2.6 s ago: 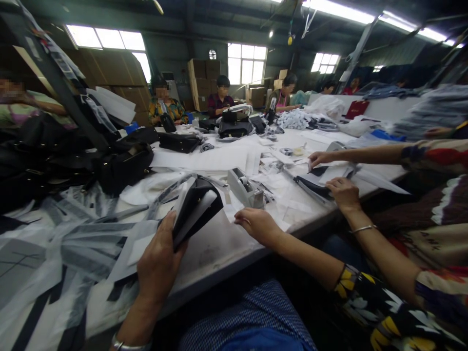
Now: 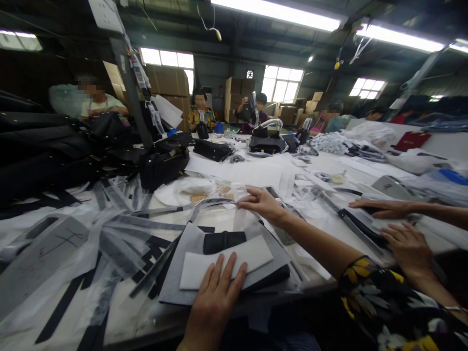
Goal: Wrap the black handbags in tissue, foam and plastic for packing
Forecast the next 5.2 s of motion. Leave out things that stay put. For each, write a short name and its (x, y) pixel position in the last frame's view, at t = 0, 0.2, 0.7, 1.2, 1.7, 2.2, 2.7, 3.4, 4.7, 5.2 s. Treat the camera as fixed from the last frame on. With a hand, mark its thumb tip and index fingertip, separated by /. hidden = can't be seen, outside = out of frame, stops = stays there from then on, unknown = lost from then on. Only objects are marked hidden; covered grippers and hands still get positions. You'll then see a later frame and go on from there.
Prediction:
black handbag with tissue and foam: (225, 261) (224, 263) (219, 253) (218, 254) (219, 253) (219, 254) (223, 256) (224, 260) (224, 254) (224, 253)
translucent plastic strip: (244, 207) (262, 239) (263, 291) (262, 283) (261, 288) (258, 266) (252, 251) hidden (262, 316) (263, 314)
left hand: (231, 287)/(246, 266) (227, 280)/(245, 262) (226, 272)/(246, 255) (228, 274)/(250, 258) (251, 282)/(252, 257) (252, 272)/(255, 259) (251, 271)/(254, 260) (250, 275)/(254, 263) (248, 275)/(254, 258) (247, 275)/(254, 259)
right hand: (240, 206)/(236, 195) (258, 235)/(250, 233) (269, 282)/(251, 278) (273, 275)/(258, 259) (262, 268)/(254, 259) (251, 253)/(246, 247) (237, 233)/(237, 232) unknown

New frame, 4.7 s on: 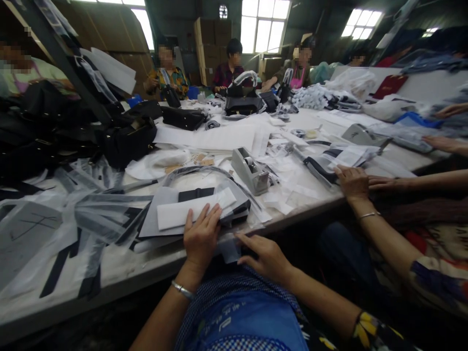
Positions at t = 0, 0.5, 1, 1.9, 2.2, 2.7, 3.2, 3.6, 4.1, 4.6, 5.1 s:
translucent plastic strip: (228, 246) (232, 246) (228, 245) (225, 227) (220, 209) (223, 208) (224, 205) stops
piece of clear tape: hidden hidden hidden hidden hidden hidden hidden hidden (253, 167) (262, 176) (273, 183)
right hand: (239, 257)/(235, 232) (238, 277)/(227, 249) (234, 253)/(224, 252) (236, 234)/(223, 237) (223, 202)/(217, 204) (220, 204)/(224, 203) (219, 201)/(223, 194) (256, 161)/(256, 167) (249, 161)/(252, 167) (266, 167)/(265, 175) (274, 184)/(273, 186)

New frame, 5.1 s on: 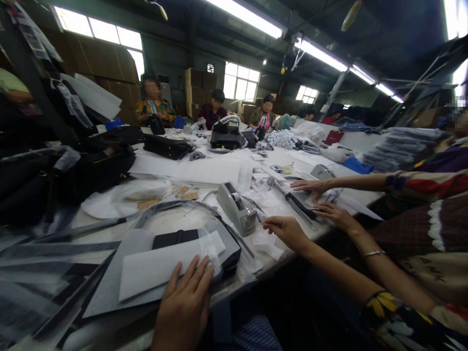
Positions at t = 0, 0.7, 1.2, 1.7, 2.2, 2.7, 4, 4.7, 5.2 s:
black handbag with tissue and foam: (167, 265) (170, 267) (171, 266) (173, 264) (173, 262) (167, 262) (172, 238) (144, 218) (143, 219)
translucent plastic strip: (211, 252) (211, 252) (211, 252) (211, 252) (211, 252) (203, 258) (185, 223) (155, 197) (149, 200)
translucent plastic strip: hidden hidden hidden hidden hidden hidden (219, 267) (219, 267) (201, 253)
piece of clear tape: (262, 223) (205, 254) (207, 250) (205, 240) (204, 241) hidden hidden hidden hidden
left hand: (199, 288)/(214, 268) (203, 286)/(214, 266) (203, 290)/(215, 267) (200, 290)/(216, 266) (201, 291)/(216, 267) (191, 299)/(205, 278) (139, 296)/(132, 264) (120, 272)/(94, 249) (118, 272)/(92, 252)
right hand: (264, 225)/(262, 227) (209, 255)/(211, 250) (207, 252)/(206, 242) (203, 242)/(201, 231) (200, 242)/(193, 229) (204, 273)/(190, 261) (136, 334)/(140, 315) (193, 273)/(189, 259) (185, 221)/(183, 221)

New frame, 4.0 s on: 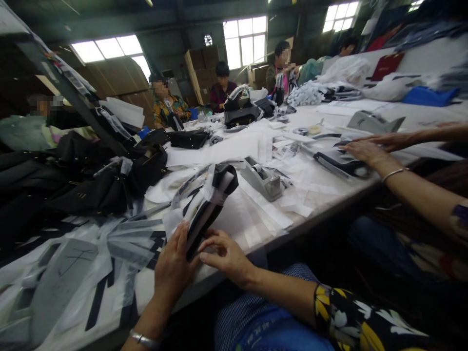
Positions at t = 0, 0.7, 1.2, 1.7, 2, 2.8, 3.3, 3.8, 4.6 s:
black handbag with tissue and foam: (209, 207) (185, 194) (185, 196) (194, 194) (220, 194) (223, 228) (217, 233) (224, 229) (231, 224)
translucent plastic strip: (215, 193) (187, 176) (183, 178) (193, 173) (230, 178) (235, 214) stops
translucent plastic strip: (249, 222) (249, 222) (235, 217) (233, 216) (251, 266) (219, 190) (210, 194) (189, 188) (234, 249)
left hand: (197, 246)/(186, 224) (180, 231)/(161, 217) (180, 231)/(160, 218) (186, 230)/(172, 214) (202, 235)/(200, 220) (215, 263)/(229, 248) (214, 267)/(225, 252) (222, 259)/(235, 243) (222, 260)/(226, 249)
right hand: (199, 260)/(199, 252) (231, 231)/(226, 222) (217, 196)/(216, 196) (223, 244)/(221, 218) (221, 250)/(209, 237) (211, 197)/(214, 194) (203, 201)/(209, 197) (189, 198)/(189, 191) (239, 259)/(228, 265)

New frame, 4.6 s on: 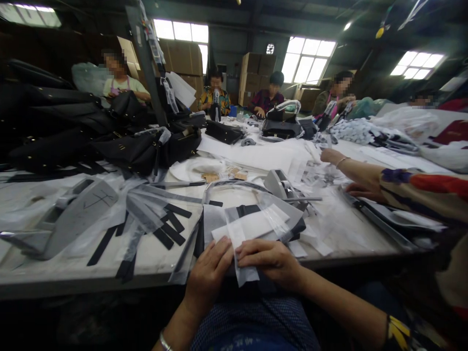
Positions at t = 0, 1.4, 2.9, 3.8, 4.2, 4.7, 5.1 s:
black handbag with tissue and foam: (247, 228) (243, 228) (250, 217) (230, 221) (234, 217) (240, 221) (240, 220)
translucent plastic strip: (241, 253) (239, 249) (236, 247) (222, 234) (230, 249) (223, 251) (220, 232)
left hand: (228, 259)/(234, 250) (223, 256)/(235, 245) (226, 246)/(235, 230) (211, 246)/(225, 237) (211, 245)/(223, 236) (213, 248)/(218, 243) (213, 254)/(220, 238)
right hand: (250, 266)/(238, 267) (235, 220)/(229, 222) (234, 282)/(235, 283) (214, 212)/(215, 216) (220, 224)/(215, 226) (228, 254)/(222, 231) (229, 246)/(220, 231)

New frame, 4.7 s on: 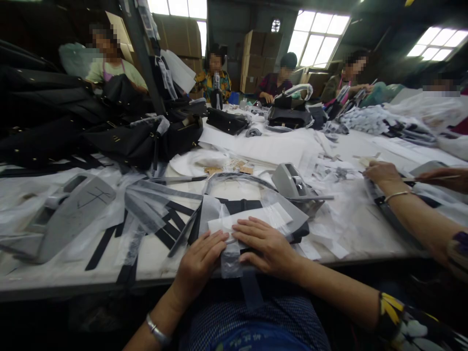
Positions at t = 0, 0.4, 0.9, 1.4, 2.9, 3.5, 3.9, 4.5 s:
black handbag with tissue and foam: (250, 222) (250, 221) (251, 225) (252, 226) (248, 223) (245, 223) (243, 221) (241, 221)
translucent plastic strip: (231, 253) (227, 233) (232, 238) (227, 256) (229, 290) (224, 232) (228, 229) (223, 220)
left hand: (221, 253)/(226, 247) (221, 260)/(229, 242) (219, 253)/(232, 244) (218, 253)/(232, 245) (219, 254)/(232, 244) (216, 256)/(225, 249) (220, 258)/(226, 238) (232, 252)/(231, 231)
right hand: (238, 261)/(231, 235) (238, 249)/(227, 234) (259, 272)/(244, 264) (231, 289)/(222, 285) (241, 328)/(227, 328) (224, 221)/(221, 222) (224, 222)/(227, 218) (231, 205)/(232, 198)

